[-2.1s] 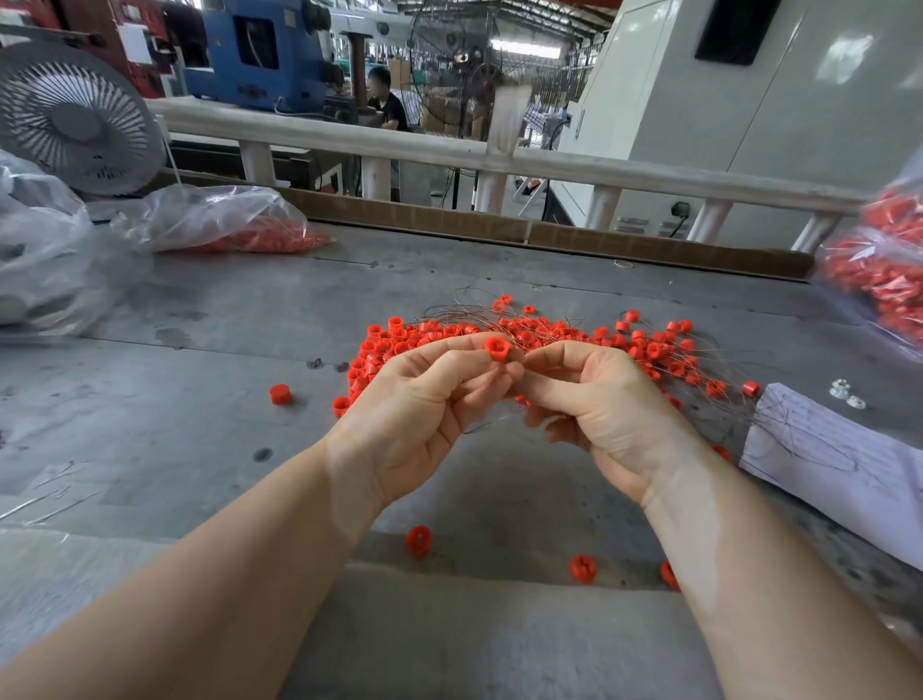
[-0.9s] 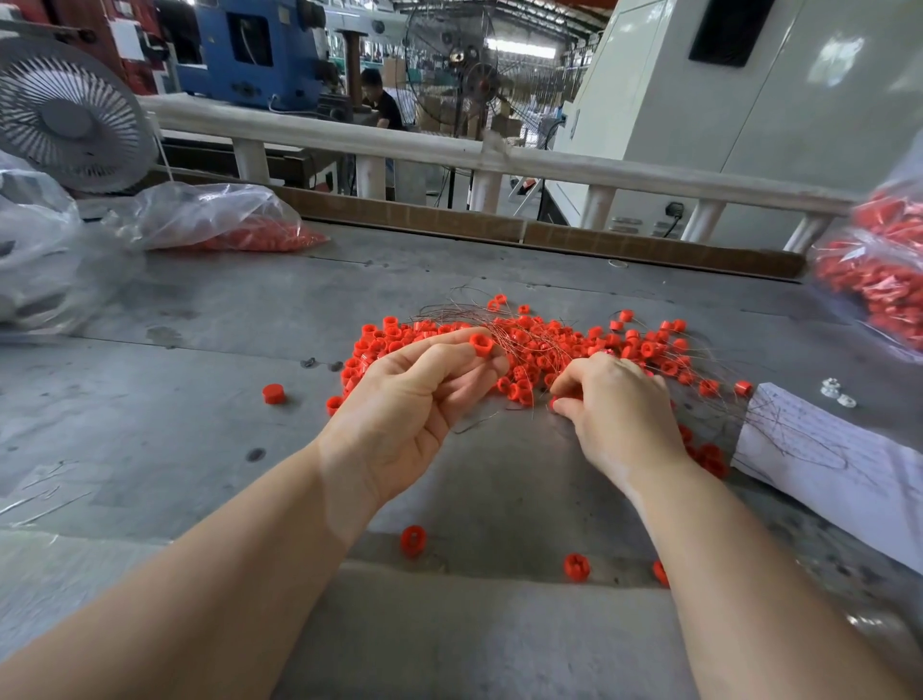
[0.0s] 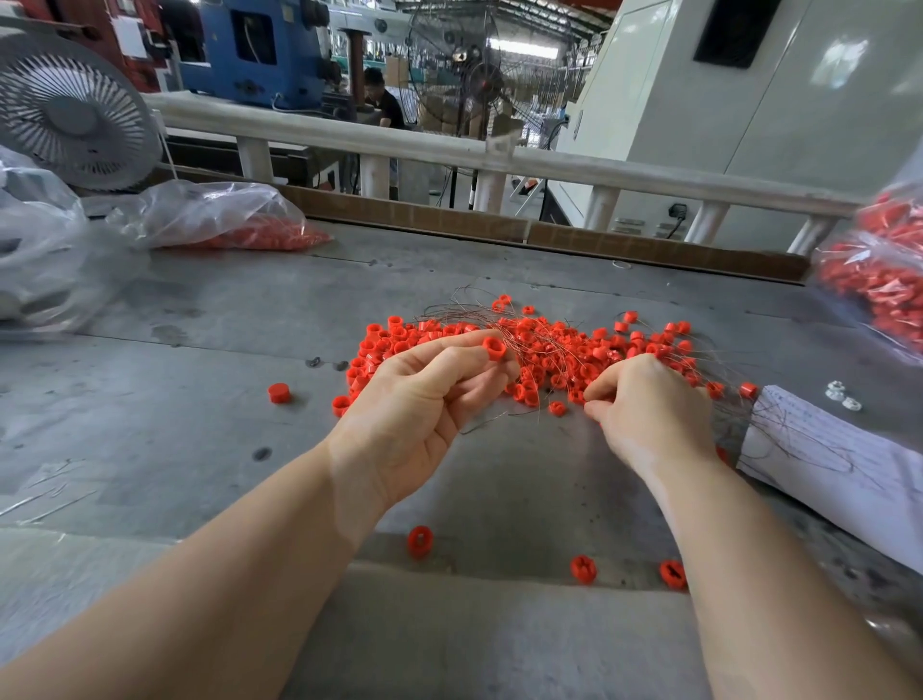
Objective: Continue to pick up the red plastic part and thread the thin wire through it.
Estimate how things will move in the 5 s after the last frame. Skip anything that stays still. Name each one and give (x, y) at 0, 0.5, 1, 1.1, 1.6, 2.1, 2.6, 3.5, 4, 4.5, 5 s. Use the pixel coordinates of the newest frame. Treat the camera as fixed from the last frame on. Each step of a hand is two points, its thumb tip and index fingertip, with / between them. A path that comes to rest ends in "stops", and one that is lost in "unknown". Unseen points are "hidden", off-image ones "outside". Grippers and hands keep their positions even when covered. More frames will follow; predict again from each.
small red plastic insert: hidden (554, 360) (525, 343) (529, 339) (529, 336) (542, 323) (540, 323) (539, 321) (536, 321) stops
thin wire: (487, 420) hidden hidden hidden (537, 392) (539, 393) (541, 394) (540, 396) (538, 395) (537, 403) (534, 403)
left hand: (489, 352)/(506, 338) (495, 354)/(513, 341) (500, 356)/(516, 345) (502, 352)/(517, 340) (504, 348)/(520, 336) (508, 345)/(522, 335) (503, 349)/(518, 337) (501, 345)/(519, 330) (501, 343)/(517, 328) (495, 341)/(512, 320) (494, 340)/(513, 318)
right hand: (585, 394)/(580, 392) (555, 353)/(549, 358) (523, 351)/(521, 335) (526, 349)/(525, 334) (535, 351)/(535, 332) (545, 340)/(534, 326) (544, 339)/(539, 330) (551, 331)/(532, 322) (536, 318)/(539, 322) (535, 321)/(532, 318) (536, 319)/(533, 316)

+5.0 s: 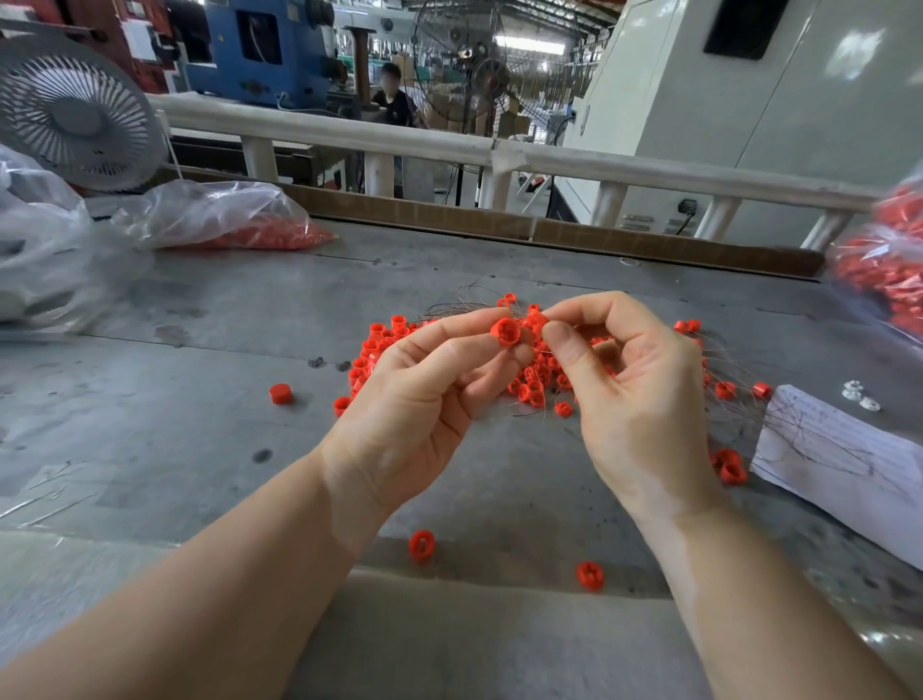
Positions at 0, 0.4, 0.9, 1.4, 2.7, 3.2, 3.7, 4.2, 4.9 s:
red plastic cap: (506, 331) (508, 337) (508, 339) (510, 343) (510, 347) (512, 347) (520, 350) (529, 343) (530, 345)
small red plastic insert: (539, 326) (527, 328) (522, 333) (524, 337) (517, 347) (517, 347) hidden hidden hidden
thin wire: (539, 404) (525, 410) (514, 410) (515, 413) (493, 424) hidden hidden hidden hidden
left hand: (498, 340)/(517, 317) (506, 345)/(526, 327) (512, 351)/(528, 331) (525, 352)/(532, 333) (515, 358)/(517, 344) (513, 356)/(519, 341) (499, 359)/(534, 342) (476, 376)/(544, 340) (506, 382)/(545, 346)
right hand: (541, 317)/(538, 315) (531, 324)/(529, 326) (532, 334)/(533, 343) (536, 334)/(536, 344) (531, 340)/(525, 346) (527, 366)/(522, 351) (524, 354)/(529, 353) (534, 349)/(540, 345) (540, 350)/(544, 352)

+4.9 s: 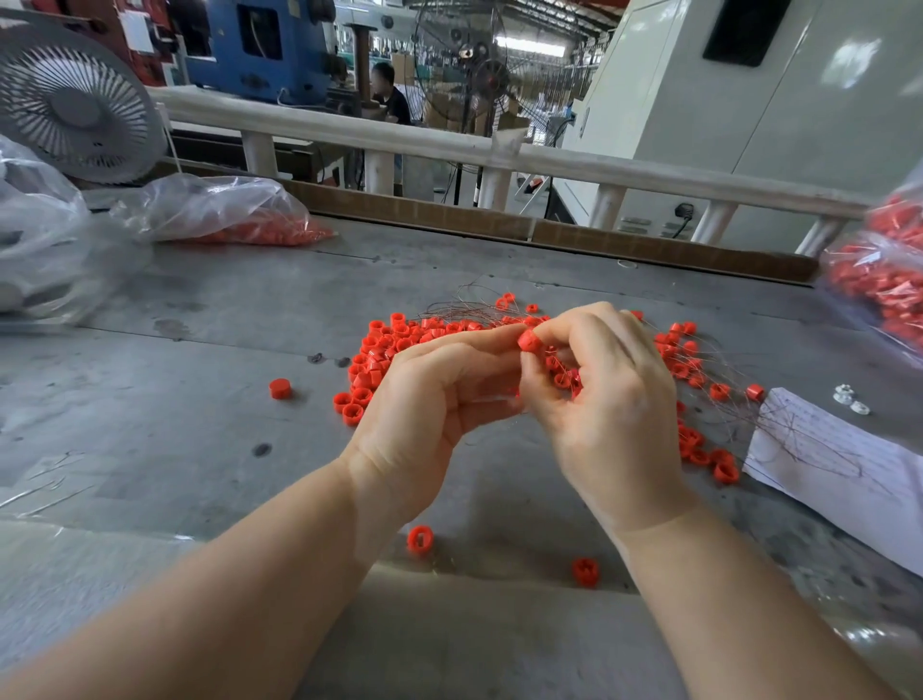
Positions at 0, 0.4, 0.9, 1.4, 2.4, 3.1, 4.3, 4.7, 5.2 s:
red plastic cap: (529, 341) (516, 343) (512, 346) (510, 344) (509, 347) (520, 336) (516, 340) (526, 345) (529, 349)
left hand: (505, 376)/(544, 342) (509, 361)/(518, 345) (511, 353)/(533, 331) (509, 346)/(534, 336) (508, 350)/(536, 343) (532, 360)/(531, 317) (523, 355)/(530, 327) (529, 360)/(535, 331) (530, 366)/(539, 343)
right hand: (539, 345)/(543, 347) (531, 357)/(533, 359) (522, 357)/(526, 339) (529, 342)/(530, 324) (514, 355)/(515, 335) (521, 338)/(510, 340) (514, 355)/(515, 336) (516, 368)/(525, 345) (517, 368)/(531, 343)

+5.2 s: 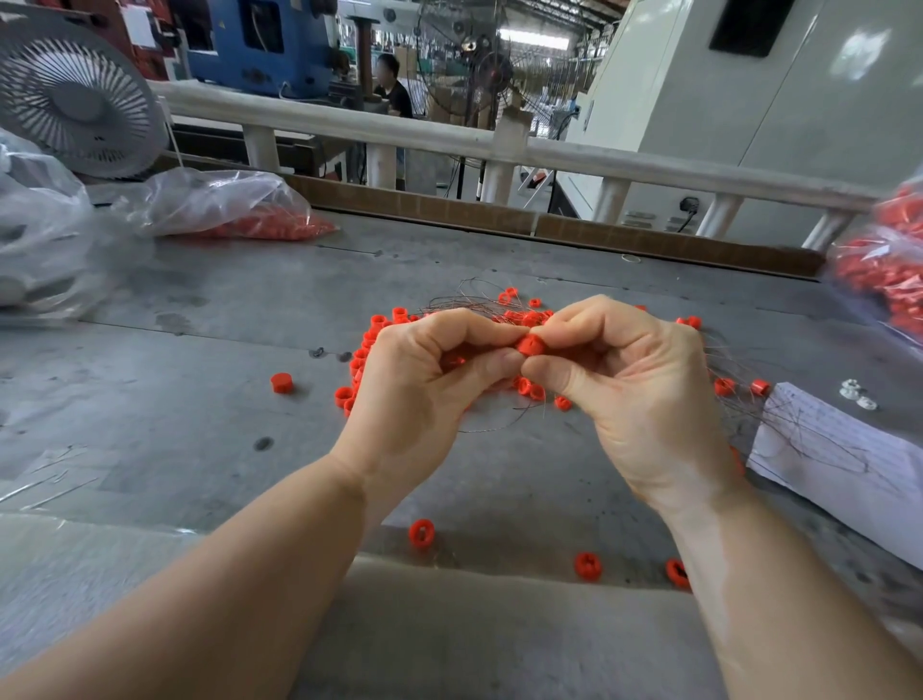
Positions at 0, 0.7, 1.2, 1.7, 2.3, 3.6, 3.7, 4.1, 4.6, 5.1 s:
red plastic cap: (531, 345) (549, 333) (543, 340) (517, 349) (497, 322) (524, 329) (521, 321) (530, 320) (543, 329) (537, 332)
thin wire: (511, 420) (483, 442) (516, 457) (522, 401) (557, 269) (568, 271) (558, 261) (542, 262) (540, 272) (551, 279)
left hand: (532, 361)/(541, 338) (479, 357)/(524, 326) (505, 353)/(546, 344) (520, 364)/(523, 338) (499, 341)/(512, 310) (522, 337)/(535, 319) (514, 336)/(530, 315) (517, 341)/(540, 313) (537, 353)/(544, 335) (544, 354)/(548, 335)
right hand: (518, 363)/(532, 339) (518, 338)/(540, 331) (511, 346)/(534, 337) (512, 365)/(512, 296) (581, 317)/(585, 295) (517, 333)/(531, 327) (515, 327)/(524, 315) (519, 322)/(525, 313) (514, 334)/(538, 335) (524, 331)/(542, 338)

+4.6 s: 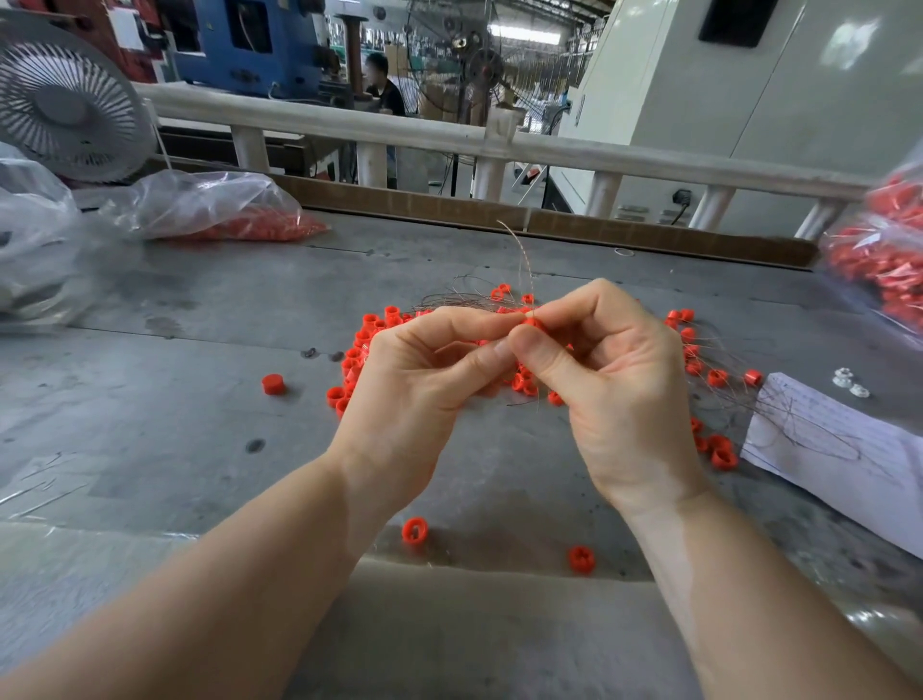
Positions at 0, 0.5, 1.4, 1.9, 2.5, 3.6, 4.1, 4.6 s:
red plastic cap: (532, 325) (526, 328) (520, 327) (512, 319) (524, 336) (515, 310) (515, 314) (487, 321)
thin wire: (528, 267) (539, 275) (527, 273) (527, 265) (547, 271) (544, 418) (550, 422) (530, 381)
left hand: (526, 348)/(533, 331) (534, 349)/(538, 331) (528, 346)/(523, 328) (520, 337)/(516, 325) (534, 355)/(531, 351) (521, 336)/(527, 313) (523, 339)/(525, 326) (486, 340)/(498, 294)
right hand: (503, 331)/(527, 331) (513, 327)/(531, 333) (521, 332)/(519, 328) (529, 325)/(511, 323) (531, 338)/(532, 352) (513, 314)/(517, 297) (508, 319)/(514, 310) (511, 322)/(509, 284)

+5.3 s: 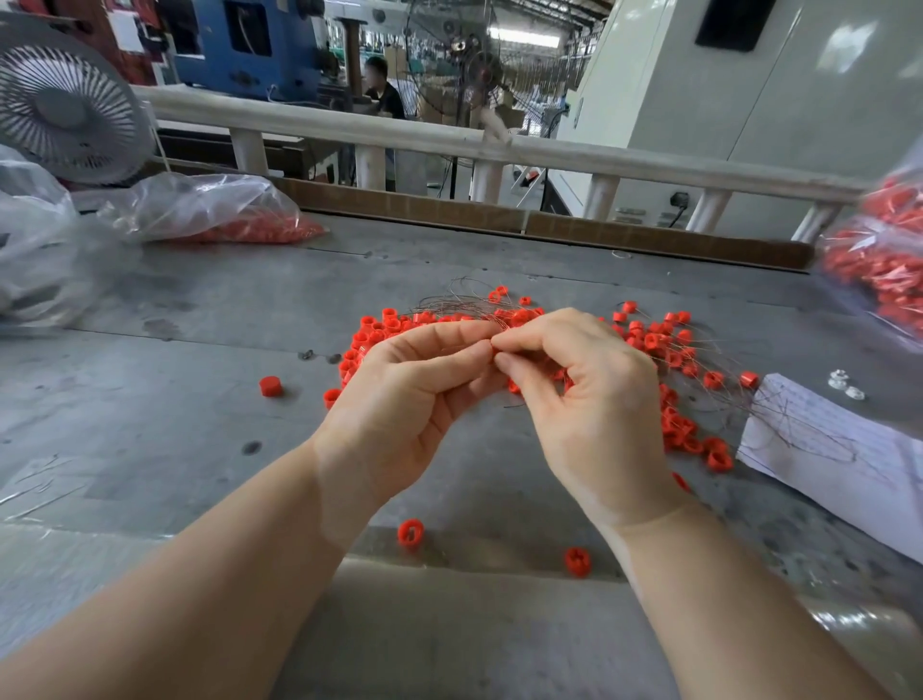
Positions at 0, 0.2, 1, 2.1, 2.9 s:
red plastic cap: (492, 348) (492, 345) (492, 334) (417, 300) (494, 376)
thin wire: hidden hidden (512, 325) (494, 306) (565, 325)
left hand: (490, 357)/(502, 336) (490, 358)/(497, 339) (476, 324)/(507, 314) (413, 301)/(424, 291) (431, 310)/(437, 306)
right hand: (503, 346)/(498, 345) (502, 351)/(497, 349) (526, 316)/(509, 303) (562, 316)/(558, 328) (636, 296)/(630, 320)

